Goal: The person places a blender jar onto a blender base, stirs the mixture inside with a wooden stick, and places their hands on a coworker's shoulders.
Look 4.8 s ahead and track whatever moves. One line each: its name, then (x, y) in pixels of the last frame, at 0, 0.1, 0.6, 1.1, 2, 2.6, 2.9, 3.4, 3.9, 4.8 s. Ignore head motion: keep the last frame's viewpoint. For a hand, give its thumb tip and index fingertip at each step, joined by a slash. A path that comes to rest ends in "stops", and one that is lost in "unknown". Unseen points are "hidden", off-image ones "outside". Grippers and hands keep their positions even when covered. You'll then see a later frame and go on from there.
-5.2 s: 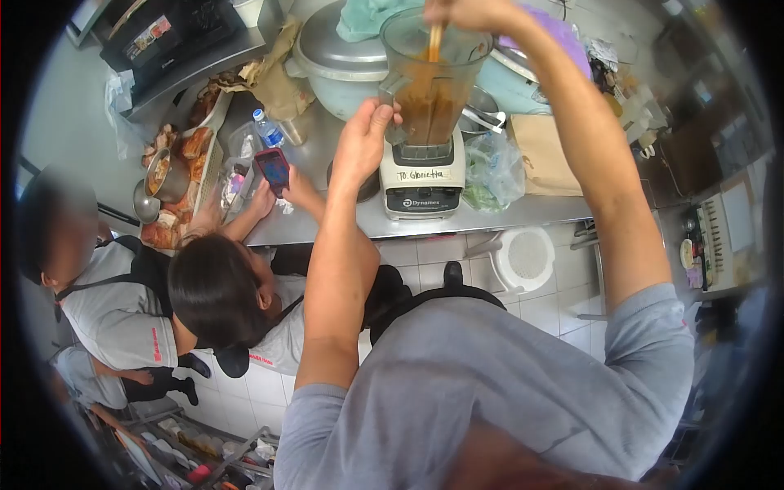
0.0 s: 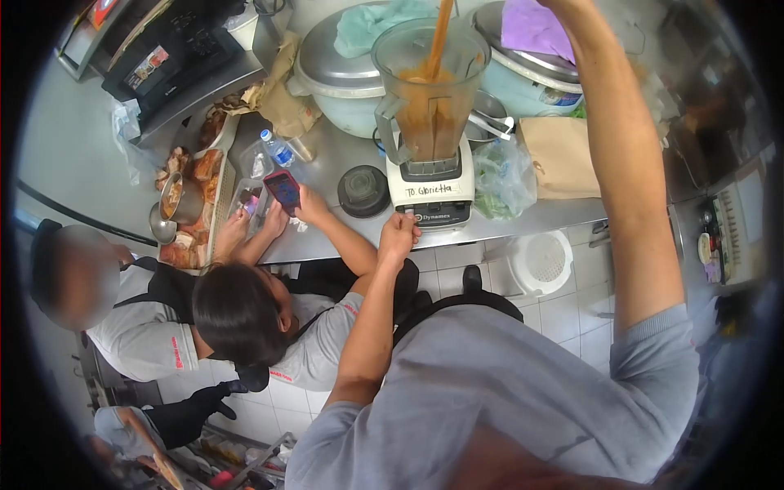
wooden stirring stick: (439, 42) (435, 39) (424, 33) (452, 79) (452, 79) hidden hidden hidden hidden hidden
left hand: (415, 218)/(415, 222) (415, 219)/(414, 223) (429, 298)/(424, 303) (462, 313)/(465, 316) (288, 370)/(272, 369) (322, 381)/(315, 383) (335, 395)/(330, 394) (363, 474)/(365, 470) (314, 453)/(314, 446) (264, 349)/(247, 341)
right hand: outside outside outside (489, 278)/(485, 252) (345, 364)/(316, 360) (308, 394)/(302, 395) (317, 390)/(312, 388) (320, 388)/(317, 387) (327, 404)/(328, 403) (307, 362)/(304, 352)

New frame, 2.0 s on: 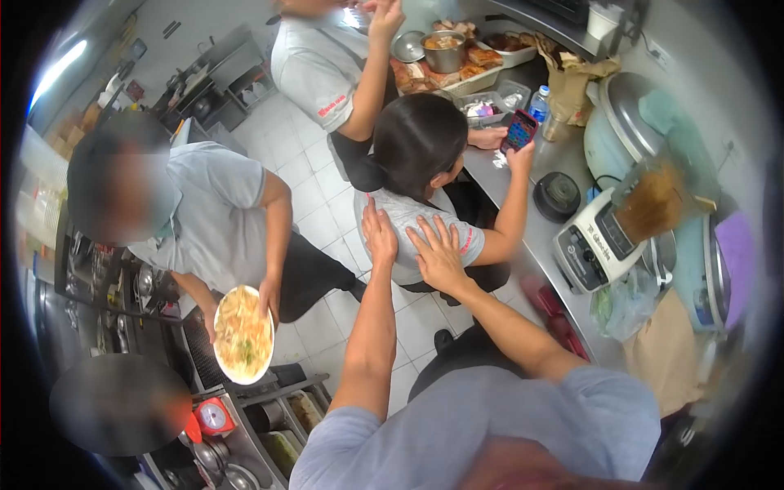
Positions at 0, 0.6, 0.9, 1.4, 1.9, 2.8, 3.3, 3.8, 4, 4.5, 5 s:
left hand: (381, 211)/(370, 197) (379, 248)/(369, 244) (376, 264)/(371, 260) (299, 324)/(304, 323) (299, 270)/(303, 268) (377, 185)/(373, 167) (378, 180)/(377, 165) (379, 180)/(375, 164) stops
right hand: (419, 257)/(412, 229) (363, 240)/(358, 235) (368, 247)/(366, 242) (367, 250)/(365, 247) (356, 263)/(356, 264) (406, 223)/(415, 215) (406, 225)/(414, 216) (410, 229)/(418, 219) unknown

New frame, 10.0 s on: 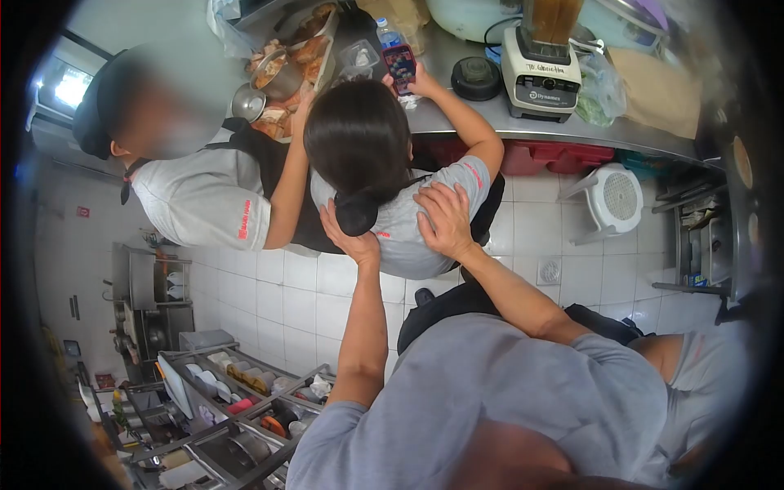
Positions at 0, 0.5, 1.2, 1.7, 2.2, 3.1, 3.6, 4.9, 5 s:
left hand: (353, 214)/(330, 203) (352, 215)/(332, 202) (353, 215)/(331, 202) (346, 213)/(322, 202) (345, 213)/(319, 202) (342, 214)/(319, 204) (346, 211)/(320, 201) (319, 210)/(316, 200) (318, 210)/(314, 200)
right hand: (422, 216)/(418, 197) (424, 216)/(421, 198) (424, 216)/(421, 199) (461, 169)/(461, 170) (413, 98)/(416, 68) (407, 113)/(409, 77) (409, 111)/(412, 76) (423, 247)/(440, 226) (427, 250)/(437, 236)

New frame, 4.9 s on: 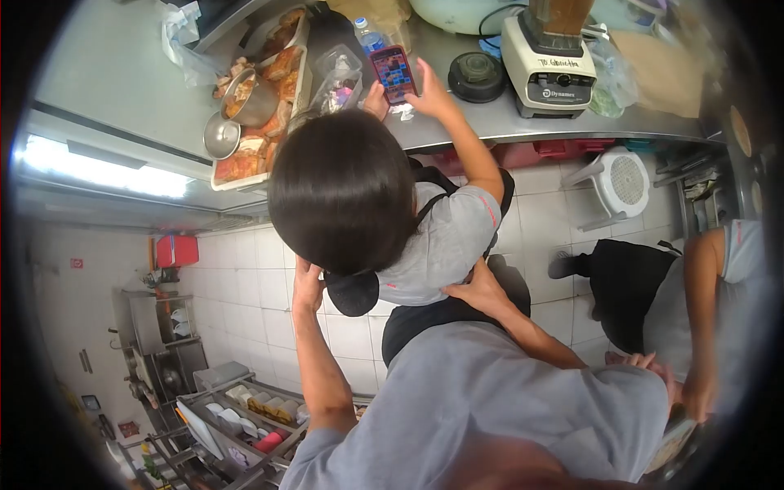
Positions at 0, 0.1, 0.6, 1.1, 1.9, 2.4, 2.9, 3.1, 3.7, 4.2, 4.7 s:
left hand: (323, 255)/(317, 240) (321, 256)/(314, 241) (337, 262)/(311, 243) (334, 246)/(308, 227) (322, 215)/(300, 204) (314, 221)/(297, 211) (308, 225)/(297, 215) (314, 227)/(303, 214) (378, 299)/(375, 288) (470, 396)/(475, 387) (443, 434)/(446, 425)
right hand: (448, 283)/(462, 254) (454, 287)/(461, 267) (407, 124)/(403, 82) (407, 135)/(403, 88) (440, 254)/(443, 235) (431, 264)/(434, 246) (466, 242)/(464, 236) (443, 271)/(447, 252) (455, 307)/(459, 294) outside outside

